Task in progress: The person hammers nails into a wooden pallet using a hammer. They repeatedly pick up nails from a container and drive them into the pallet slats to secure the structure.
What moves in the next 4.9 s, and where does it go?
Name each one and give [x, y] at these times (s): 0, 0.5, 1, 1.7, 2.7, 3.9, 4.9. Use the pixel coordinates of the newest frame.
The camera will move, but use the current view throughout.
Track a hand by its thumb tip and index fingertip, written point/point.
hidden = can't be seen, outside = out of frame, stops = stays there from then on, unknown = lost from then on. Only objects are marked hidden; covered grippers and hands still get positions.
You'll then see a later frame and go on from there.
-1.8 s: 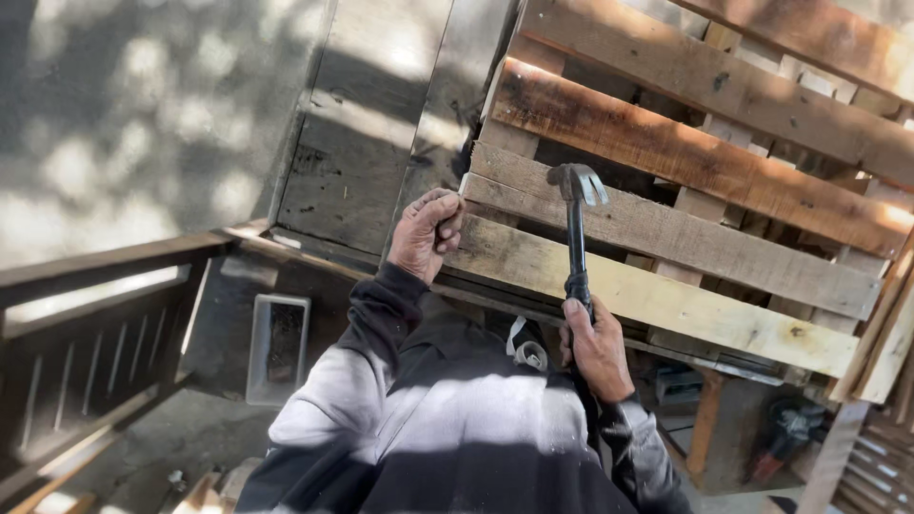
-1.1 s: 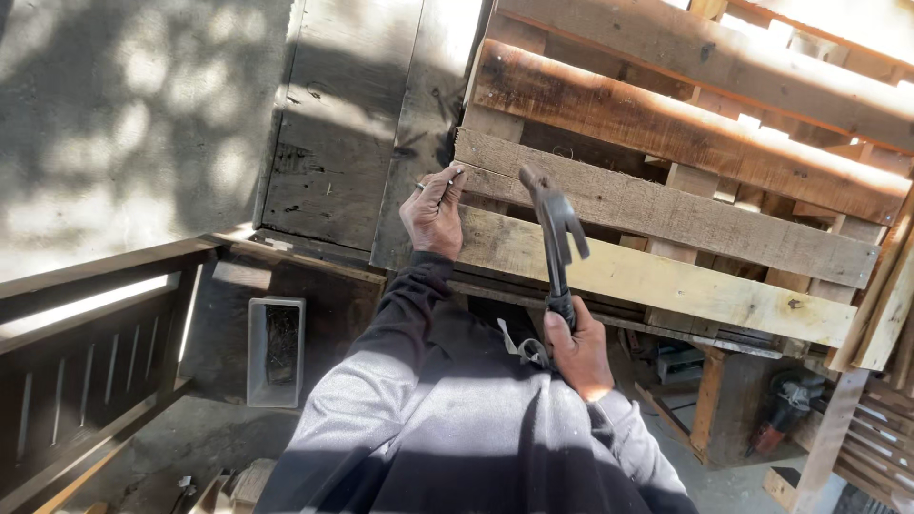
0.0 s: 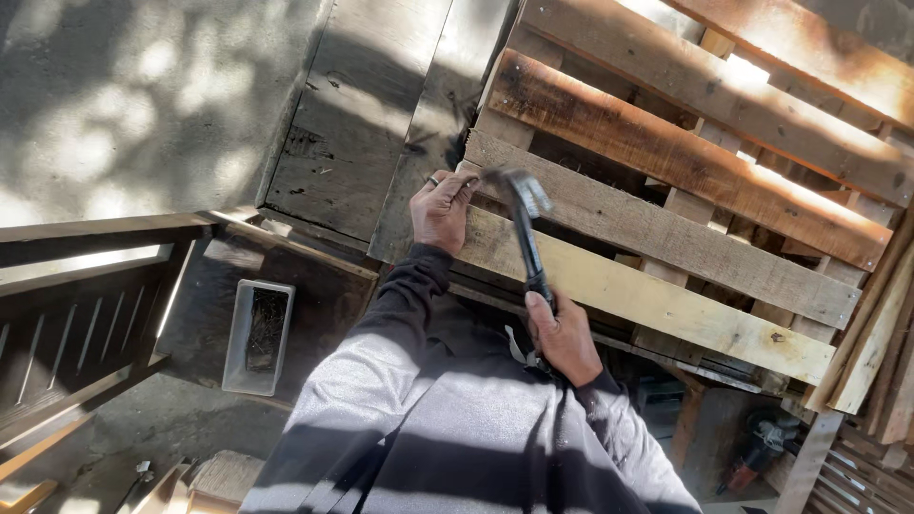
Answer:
claw hammer with black handle: [530, 254] [550, 287] [543, 289] [670, 411] [714, 398] [535, 231] [532, 318]
left hand: [470, 181]/[469, 169] [467, 196]/[464, 142] [467, 187]/[467, 149] [469, 177]/[467, 143] [424, 157]/[428, 171] [417, 156]/[418, 151] [465, 222]/[467, 216]
right hand: [535, 301]/[534, 311] [540, 335]/[537, 347] [530, 350]/[526, 344] [570, 351]/[555, 310] [600, 349]/[586, 297] [557, 264]/[564, 268] [512, 358]/[512, 364]

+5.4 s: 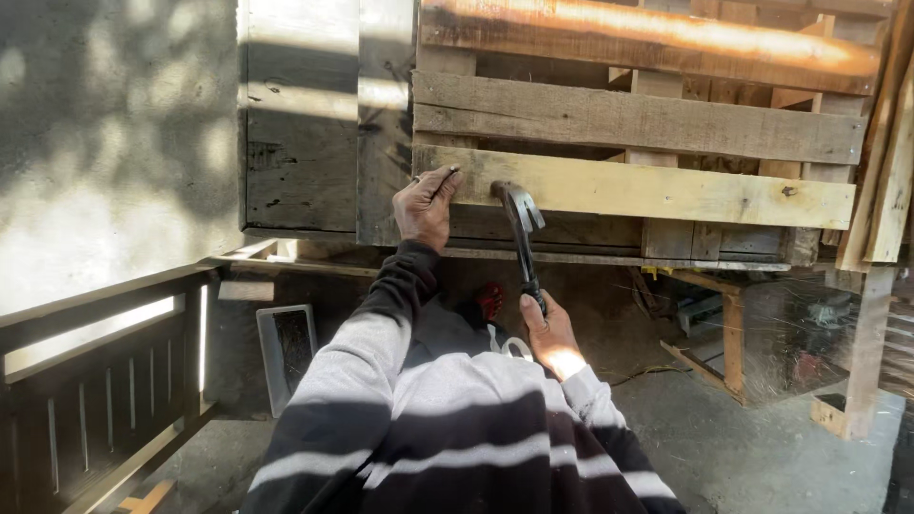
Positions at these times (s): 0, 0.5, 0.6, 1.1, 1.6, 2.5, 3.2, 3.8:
claw hammer with black handle: [524, 257] [516, 251] [563, 243] [625, 202] [707, 166] [520, 237] [650, 156] [491, 215]
left hand: [460, 178]/[454, 165] [464, 177]/[458, 160] [438, 158]/[431, 137] [370, 118]/[378, 129] [369, 116]/[376, 121] [376, 126]/[362, 123] [374, 125]/[378, 135] [365, 118]/[374, 131]
right hand: [523, 298]/[524, 309] [521, 306]/[518, 313] [554, 322]/[541, 315] [612, 320]/[592, 316] [642, 295]/[633, 299] [533, 271]/[532, 287] [587, 257]/[578, 253] [503, 254]/[506, 272]

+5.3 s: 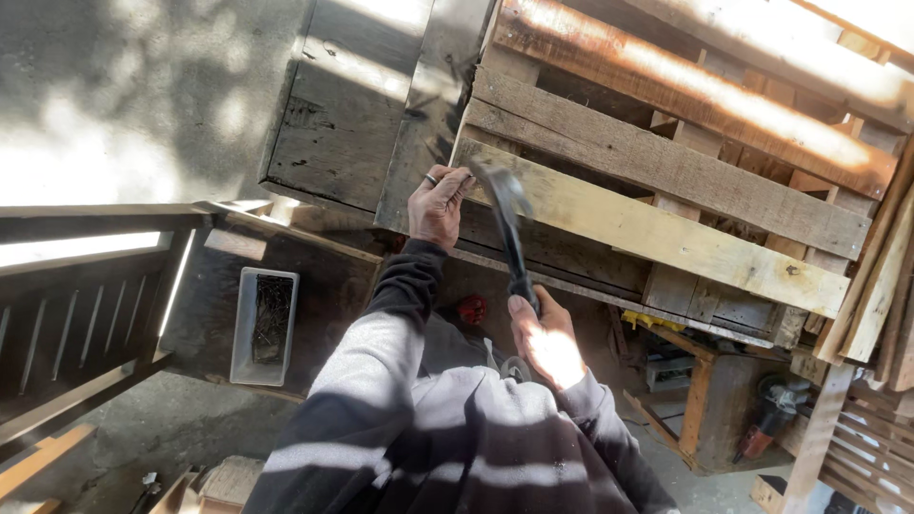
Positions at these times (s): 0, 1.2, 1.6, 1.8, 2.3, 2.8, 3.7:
claw hammer with black handle: [511, 250] [638, 201] [530, 248] [876, 372] [881, 305] [759, 250] [524, 268]
left hand: [459, 168]/[465, 169] [441, 204]/[461, 123] [451, 201]/[463, 128] [455, 197]/[463, 124] [449, 194]/[466, 130] [448, 199]/[461, 140] [406, 160]/[421, 153]
right hand: [516, 304]/[517, 309] [606, 284]/[585, 276] [532, 295]/[530, 307] [766, 357]/[725, 321] [782, 333]/[744, 305] [720, 289]/[691, 280] [526, 316]/[525, 333]

